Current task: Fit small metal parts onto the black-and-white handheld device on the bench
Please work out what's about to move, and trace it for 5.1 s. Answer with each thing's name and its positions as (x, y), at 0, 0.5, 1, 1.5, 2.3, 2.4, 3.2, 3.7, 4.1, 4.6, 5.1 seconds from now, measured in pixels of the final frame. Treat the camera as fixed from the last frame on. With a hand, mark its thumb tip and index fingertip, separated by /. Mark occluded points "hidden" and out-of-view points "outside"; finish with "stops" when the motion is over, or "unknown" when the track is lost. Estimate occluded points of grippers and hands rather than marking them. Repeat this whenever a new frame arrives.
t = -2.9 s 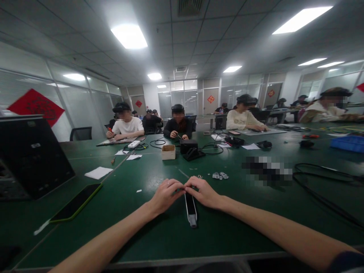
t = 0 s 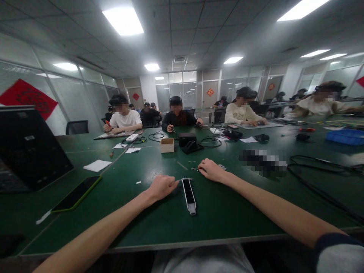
left hand: (177, 183)/(169, 189) (176, 183)/(168, 189) (176, 183)/(169, 190) (177, 183)/(169, 190) (182, 187)/(183, 184) (181, 186)/(183, 183) (176, 183)/(177, 182) (179, 183)/(180, 183) (179, 183)/(179, 181) (179, 185)/(178, 180) (179, 185)/(178, 177)
right hand: (199, 170)/(198, 171) (201, 171)/(200, 172) (203, 171)/(202, 171) (205, 177)/(205, 178) (184, 184)/(186, 181) (184, 183)/(186, 181) (195, 178)/(194, 178) (193, 180)/(192, 181) (203, 169)/(200, 169) (200, 173)/(199, 174) (199, 178)/(200, 177)

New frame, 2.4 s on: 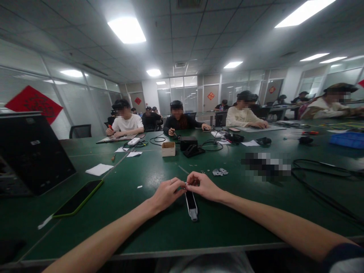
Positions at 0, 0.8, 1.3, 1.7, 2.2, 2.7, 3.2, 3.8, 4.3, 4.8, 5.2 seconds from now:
left hand: (183, 191)/(185, 188) (178, 187)/(179, 186) (181, 188)/(182, 187) (181, 188)/(181, 185) (180, 189)/(179, 184) (181, 189)/(180, 181) (183, 189)/(183, 189) (180, 185)/(182, 184) (178, 186)/(180, 186) (179, 187)/(179, 185) (180, 188)/(177, 187)
right hand: (186, 188)/(188, 185) (196, 183)/(196, 182) (195, 184)/(194, 185) (204, 173)/(202, 173) (202, 177)/(201, 178) (201, 182)/(202, 181) (185, 190)/(184, 190) (190, 182)/(191, 183) (194, 184)/(192, 185) stops

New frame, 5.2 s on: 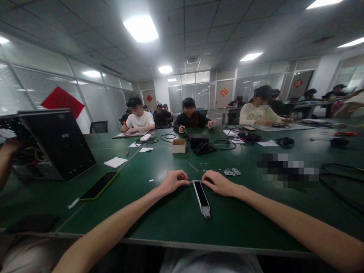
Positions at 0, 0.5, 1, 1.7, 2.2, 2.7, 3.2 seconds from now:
left hand: (190, 183)/(188, 182) (190, 183)/(190, 184) (189, 183)/(191, 183) (174, 179)/(174, 174) (110, 182)/(98, 173) (115, 181)/(104, 169) (172, 162)/(171, 148)

